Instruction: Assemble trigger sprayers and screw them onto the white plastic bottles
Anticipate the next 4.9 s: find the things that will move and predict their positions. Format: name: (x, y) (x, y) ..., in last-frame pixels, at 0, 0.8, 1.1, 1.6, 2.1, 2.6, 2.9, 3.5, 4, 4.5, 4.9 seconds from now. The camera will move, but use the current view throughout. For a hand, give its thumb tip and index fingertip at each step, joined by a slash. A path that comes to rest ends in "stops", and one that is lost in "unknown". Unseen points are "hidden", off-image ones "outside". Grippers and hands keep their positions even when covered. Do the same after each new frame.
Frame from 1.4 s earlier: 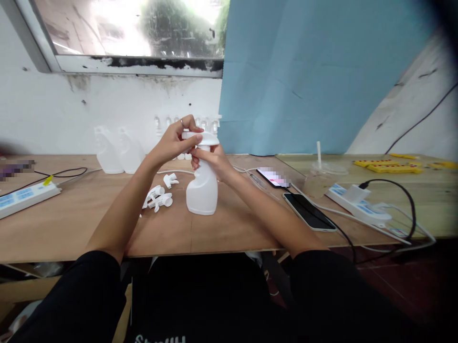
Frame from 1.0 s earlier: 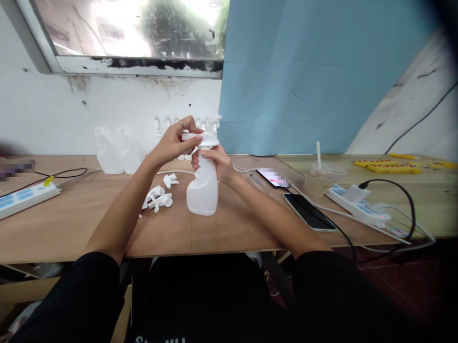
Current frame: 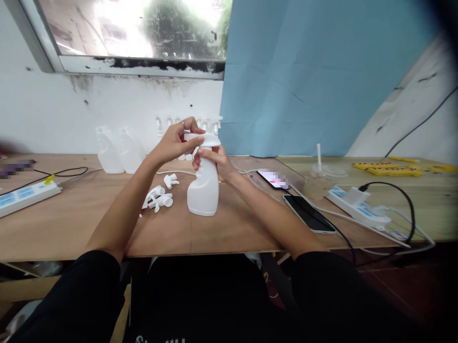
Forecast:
white plastic bottle: (203, 191) (205, 191) (206, 189) (205, 190) (206, 190) (206, 190) (205, 186) (189, 148) (195, 153) stops
white trigger sprayer: (205, 140) (207, 141) (210, 140) (207, 141) (207, 141) (209, 141) (211, 139) (187, 115) (195, 125) stops
white trigger sprayer: (171, 180) (171, 180) (171, 180) (171, 180) (171, 180) (171, 180) (171, 180) (171, 180) (171, 180) (171, 180) (183, 183)
left hand: (205, 138)/(199, 138) (183, 185)/(190, 183) (189, 193)/(190, 190) (191, 194)/(192, 191) (192, 191)/(192, 189) (190, 195)/(190, 191) (190, 187)/(191, 184) (191, 149)/(185, 155) (199, 154)/(190, 155) (186, 166)/(182, 163) (186, 192)/(189, 185)
right hand: (198, 151)/(199, 154) (198, 161)/(193, 155) (196, 155)/(192, 150) (197, 162)/(191, 148) (197, 163)/(190, 150) (198, 162)/(193, 153) (202, 154)/(196, 147) (231, 184)/(229, 184) (227, 189)/(227, 189) (226, 188)/(224, 187) (222, 187)/(219, 183)

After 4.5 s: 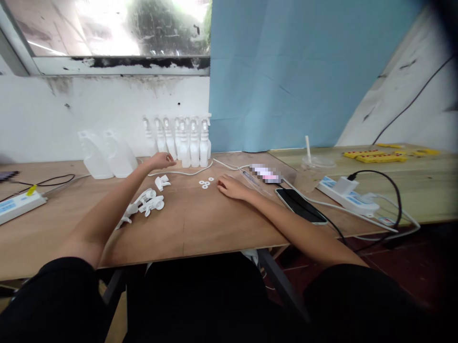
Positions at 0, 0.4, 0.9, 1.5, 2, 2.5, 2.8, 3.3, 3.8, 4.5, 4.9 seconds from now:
white trigger sprayer: (162, 182) (173, 185) (195, 198) (195, 198) (195, 199) stops
small white gasket ring: hidden hidden (215, 183) (197, 192) (198, 195) hidden hidden hidden hidden hidden hidden
left hand: (177, 166)/(173, 163) (178, 194)/(182, 185) (200, 200)/(199, 190) (198, 199)/(198, 188) (199, 206)/(198, 196) (199, 204)/(197, 196) (199, 204)/(198, 197) (199, 203)/(197, 188) (199, 205)/(199, 188) stops
right hand: (219, 187)/(217, 185) (215, 185)/(212, 182) (214, 187)/(213, 185) (205, 198)/(195, 193) (202, 202)/(199, 196) (202, 202)/(198, 196) (202, 202)/(197, 195) (202, 201)/(196, 192) (203, 193)/(198, 187) (251, 175)/(251, 176) (242, 165)/(242, 165)

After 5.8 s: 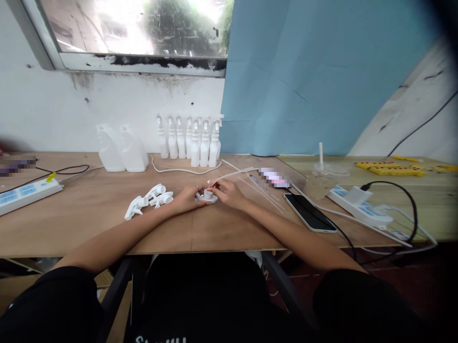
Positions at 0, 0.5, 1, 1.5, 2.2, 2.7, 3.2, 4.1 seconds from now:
white trigger sprayer: (208, 196) (206, 197) (207, 194) (210, 197) (266, 97) (293, 74) (303, 71) (206, 131)
white plastic bottle: (135, 152) (135, 152) (135, 152) (135, 152) (139, 153) (163, 159) (166, 160) (201, 175)
clear dip tube: (234, 173) (225, 158) (209, 169) (210, 174) (232, 121) (236, 103) (243, 102) hidden
left hand: (208, 203)/(208, 192) (208, 203)/(208, 192) (209, 201)/(206, 183) (187, 160)/(182, 157) (150, 146)/(137, 137) (180, 159)/(173, 146) (183, 160)/(175, 149) (208, 156)/(205, 149)
right hand: (208, 189)/(210, 189) (207, 188)/(211, 192) (213, 186)/(208, 184) (215, 194)/(205, 189) (258, 104)/(247, 106) (285, 87)/(262, 84) (294, 83)/(271, 81) (203, 142)/(204, 140)

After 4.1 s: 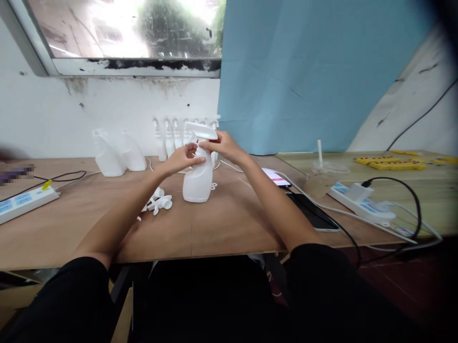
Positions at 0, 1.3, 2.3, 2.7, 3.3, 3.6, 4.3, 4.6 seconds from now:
white trigger sprayer: (203, 132) (199, 135) (199, 135) (199, 136) (200, 136) (202, 137) (157, 113) (180, 124)
white plastic bottle: (198, 178) (200, 181) (200, 182) (200, 182) (202, 183) (203, 183) (173, 147) (182, 154)
left hand: (205, 158)/(202, 151) (192, 134)/(191, 131) (192, 135)/(191, 131) (193, 135)/(192, 131) (177, 129)/(178, 130) (183, 179)/(190, 172) (175, 153)/(168, 152) (184, 157)/(177, 156)
right hand: (199, 144)/(201, 142) (195, 146)/(195, 145) (197, 144)/(194, 148) (195, 146)/(194, 148) (196, 157)/(190, 152) (196, 156)/(188, 149) (215, 183)/(212, 181) (216, 188)/(212, 186)

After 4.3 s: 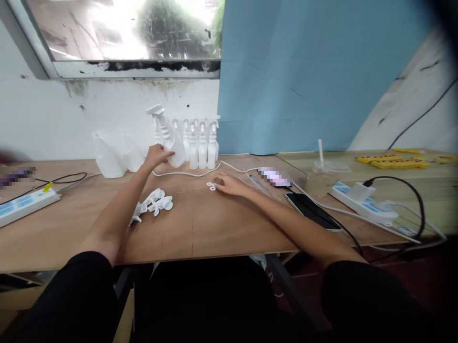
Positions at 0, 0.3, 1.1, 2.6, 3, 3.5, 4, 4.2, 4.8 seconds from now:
white trigger sprayer: (157, 114) (180, 125) hidden (182, 128) stops
white plastic bottle: (172, 149) (182, 155) hidden (184, 157) stops
white trigger sprayer: (136, 213) hidden hidden (202, 196) stops
small white gasket ring: hidden hidden hidden (215, 183) (198, 192) (202, 194) hidden hidden hidden
left hand: (174, 154)/(167, 153) (184, 158)/(177, 157) unknown
right hand: (215, 184)/(212, 182) (216, 189)/(212, 187) (217, 188)/(213, 187) (214, 183)/(214, 184) (204, 192)/(198, 192) (204, 204)/(203, 194) stops

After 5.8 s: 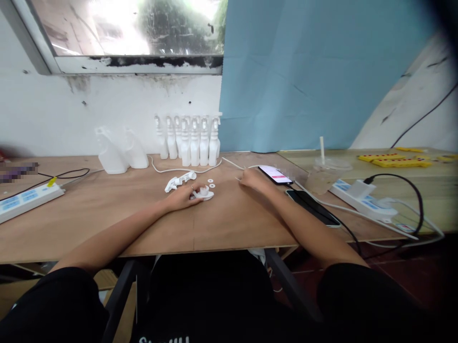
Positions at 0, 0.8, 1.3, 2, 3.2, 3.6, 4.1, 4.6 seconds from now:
white plastic bottle: (136, 152) (136, 152) (136, 152) (136, 152) (137, 152) (147, 152) (153, 162) (153, 164)
white trigger sprayer: (204, 194) (205, 194) (205, 194) (205, 194) (226, 166) (257, 134) (263, 133) (268, 134)
clear dip tube: hidden (241, 151) (215, 161) (207, 165) hidden (229, 148) stops
left hand: (202, 200)/(205, 187) (203, 201)/(207, 186) (203, 201)/(207, 186) (204, 201)/(204, 192) (144, 136)/(131, 128) (155, 146)/(144, 138) (178, 164)/(176, 153) (179, 166)/(179, 155)
right hand: (242, 182)/(244, 182) (221, 165)/(219, 167) (207, 179)/(211, 184) (203, 183)/(209, 186) (221, 174)/(221, 160) (252, 140)/(244, 138) (263, 137)/(251, 138) (269, 137)/(256, 137)

